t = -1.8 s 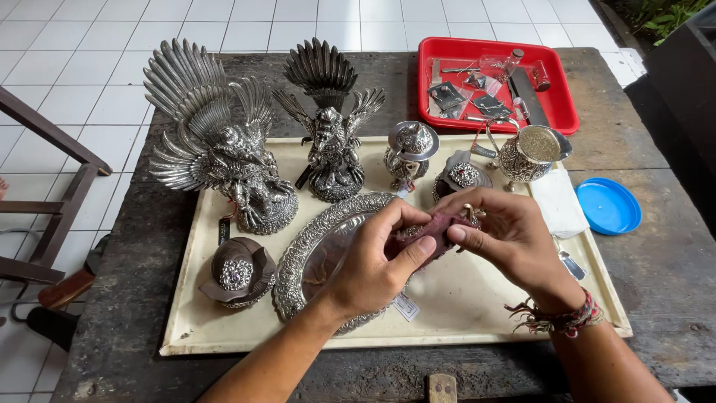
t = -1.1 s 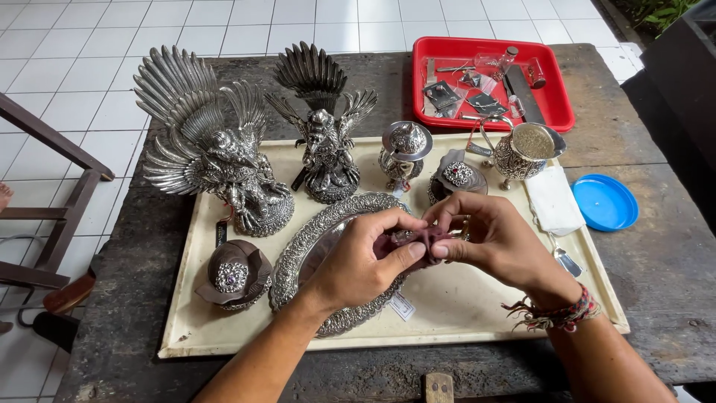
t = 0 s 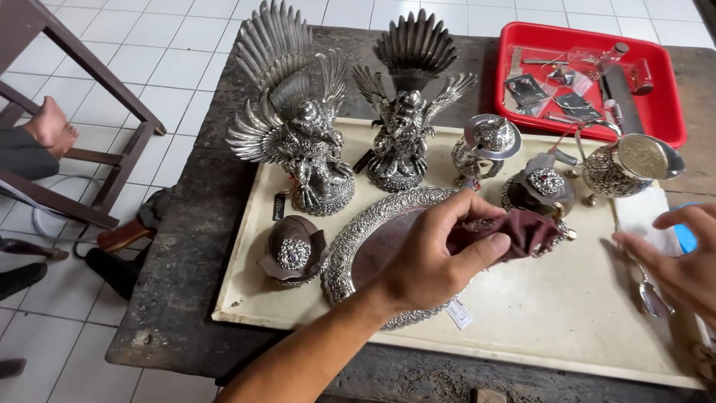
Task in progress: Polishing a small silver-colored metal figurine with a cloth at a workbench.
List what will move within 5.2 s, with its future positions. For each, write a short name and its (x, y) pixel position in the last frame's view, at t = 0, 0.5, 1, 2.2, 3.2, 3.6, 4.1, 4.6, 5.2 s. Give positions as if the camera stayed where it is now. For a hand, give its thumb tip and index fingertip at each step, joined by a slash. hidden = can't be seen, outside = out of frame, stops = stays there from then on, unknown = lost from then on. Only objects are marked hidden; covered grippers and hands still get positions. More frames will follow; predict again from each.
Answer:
small ornate silver and gold figurine: (503, 232) (494, 230) (489, 236) (483, 243) (488, 242) (485, 243) (490, 248) (477, 251) (494, 250)
maroon polishing cloth: (517, 233) (516, 233) (513, 244) (513, 240) (499, 271) (498, 268) (505, 266) (518, 267) (516, 270)
white paper tissue: (646, 218) (670, 224) (704, 232) stops
left hand: (503, 242)/(502, 231) (503, 241)/(498, 229) (499, 248)/(502, 229) (501, 254)/(491, 216) (497, 235)/(495, 212) (479, 222)/(481, 212) (485, 231)/(483, 203) (496, 243)/(498, 212) (498, 243)/(491, 197)

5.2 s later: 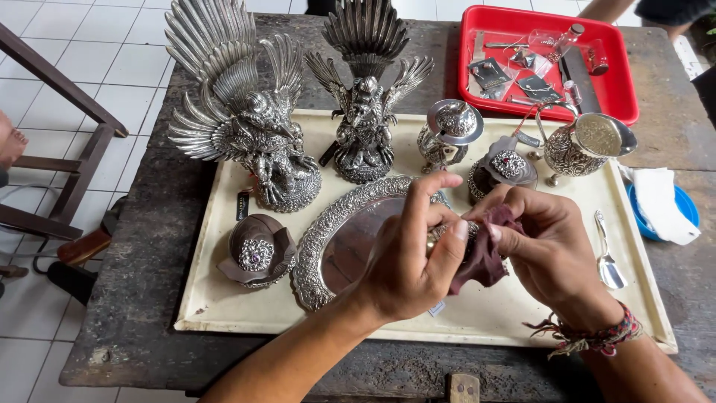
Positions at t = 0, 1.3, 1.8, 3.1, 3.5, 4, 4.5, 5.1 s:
small ornate silver and gold figurine: (461, 233) (456, 235) (450, 234) (470, 258) (469, 247) (462, 251) (463, 246) (464, 237)
maroon polishing cloth: (484, 252) (479, 246) (468, 226) (498, 259) (489, 250) (508, 249) (486, 252) (481, 239)
left hand: (461, 226)/(455, 181) (454, 214)/(450, 183) (446, 214)/(441, 177) (464, 233)/(469, 194) (463, 230)/(469, 192) (489, 284)/(482, 187) (490, 258)/(484, 195) (472, 249)/(481, 190)
right hand: (492, 238)/(502, 235) (486, 245)/(485, 218) (457, 240)/(466, 226) (497, 267)/(467, 253) (500, 262)/(486, 253) (514, 252)/(508, 248) (505, 246)/(496, 221) (501, 257)/(476, 218)

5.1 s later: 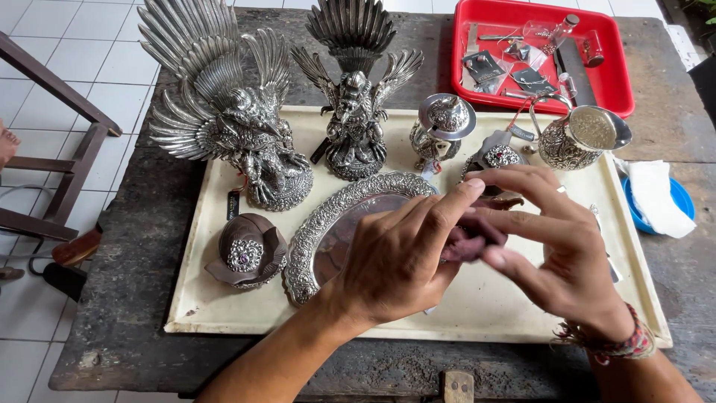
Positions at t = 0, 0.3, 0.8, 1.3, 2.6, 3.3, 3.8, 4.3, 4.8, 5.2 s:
small ornate silver and gold figurine: (456, 233) (459, 239) (500, 211) (453, 221) (448, 232) (429, 223) (444, 240) (448, 243) (449, 232) (449, 233)
maroon polishing cloth: (473, 235) (496, 215) (496, 252) (466, 255) (469, 257) (458, 226) (474, 224) (478, 226) (496, 221) (486, 220)
left hand: (465, 245)/(473, 185) (454, 242)/(467, 182) (479, 244)/(484, 205) (435, 196)/(443, 195) (431, 204)/(433, 208) (412, 192)/(414, 199) (430, 208)/(431, 210) (441, 214)/(438, 215) (476, 242)/(454, 206) (443, 204)/(436, 203)
right hand: (493, 253)/(469, 214) (505, 235)/(491, 215) (492, 237)/(479, 198) (484, 229)/(486, 213) (472, 218)/(477, 228) (463, 238)/(464, 209) (471, 235)/(468, 210) (472, 233)/(481, 235) (486, 231)/(490, 230) (481, 242)/(476, 222)

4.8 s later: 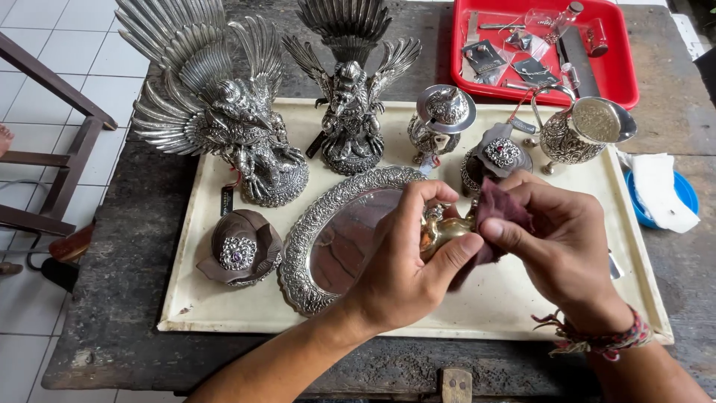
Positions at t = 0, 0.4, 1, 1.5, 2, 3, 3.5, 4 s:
small ornate silver and gold figurine: (447, 231) (447, 231) (445, 234) (435, 228) (447, 231) (448, 216) (445, 217) (433, 215)
maroon polishing cloth: (496, 218) (486, 217) (473, 227) (472, 219) (497, 228) (495, 235) (486, 235) (487, 239)
left hand: (475, 242)/(453, 203) (441, 202)/(434, 200) (442, 203)/(435, 207) (429, 194)/(426, 201) (467, 237)/(450, 216) (439, 197)/(430, 222) (431, 195)/(422, 225) (453, 211)/(433, 232)
right hand: (486, 229)/(489, 228) (480, 240)/(475, 219) (479, 237)/(485, 230) (472, 233)/(472, 215) (500, 204)/(512, 219) (497, 211)/(493, 198) (494, 212)/(487, 201) (493, 217)/(485, 202)

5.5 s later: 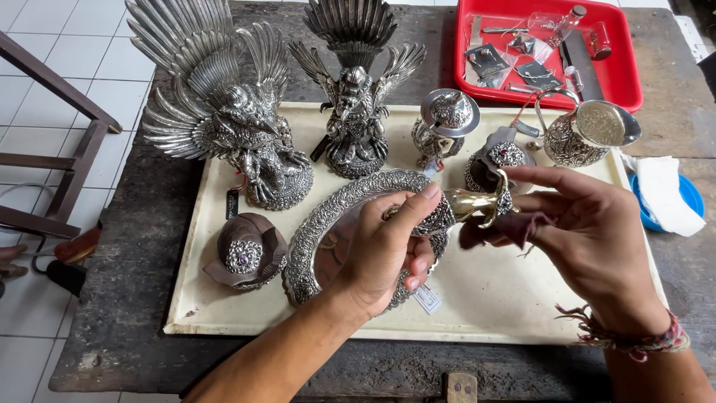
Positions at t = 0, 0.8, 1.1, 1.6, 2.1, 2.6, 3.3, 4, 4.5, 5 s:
small ornate silver and gold figurine: (445, 209) (439, 218) (450, 227) (443, 225) (447, 231) (439, 225) (451, 230) (445, 235) (454, 225) (449, 225)
maroon polishing cloth: (506, 229) (467, 233) (479, 221) (481, 248) (482, 238) (481, 232) (494, 229) (487, 233) (494, 235) (477, 232)
left hand: (439, 190)/(416, 226) (446, 195)/(437, 226) (459, 206)/(445, 232) (468, 223)/(447, 240) (472, 229)/(453, 238) (461, 219)/(451, 231) (470, 231)/(455, 228) (466, 225)/(454, 231) (451, 206)/(444, 228) (446, 205)/(445, 228)
right hand: (510, 230)/(503, 171) (476, 275)/(471, 234) (467, 237)/(470, 211) (487, 236)/(477, 214) (496, 250)/(479, 222) (487, 256)/(487, 238) (492, 239)/(472, 202) (489, 233)/(474, 207) (533, 228)/(538, 224) (482, 242)/(488, 211)

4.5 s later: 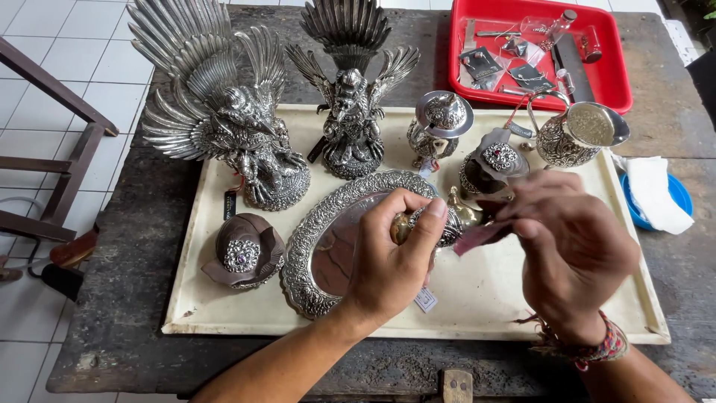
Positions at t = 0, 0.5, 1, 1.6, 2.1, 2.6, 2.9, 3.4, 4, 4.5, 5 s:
small ornate silver and gold figurine: (444, 223) (439, 223) (441, 224) (439, 229) (436, 225) (438, 228) (435, 221) (429, 218) (434, 217) (437, 221) (437, 225)
maroon polishing cloth: (483, 232) (466, 229) (483, 228) (485, 230) (482, 229) (485, 226) (485, 222) (481, 221) (471, 226) (489, 226) (507, 210)
left hand: (441, 204)/(434, 225) (436, 203)/(435, 225) (448, 219)/(444, 225) (454, 226)/(444, 223) (451, 220)/(443, 224) (455, 224)/(444, 226) (454, 214)/(443, 226) (444, 208)/(438, 223) (431, 195)/(422, 227) (457, 216)/(439, 228) (432, 196)/(424, 209)
right hand: (520, 225)/(525, 221) (471, 239)/(477, 209) (481, 241)/(461, 203) (481, 237)/(470, 206) (479, 235)/(474, 211) (477, 232)/(471, 205) (480, 229)/(472, 197) (477, 229)/(469, 199) (468, 238)/(468, 193) (487, 215)/(484, 219) (526, 192)/(510, 171)

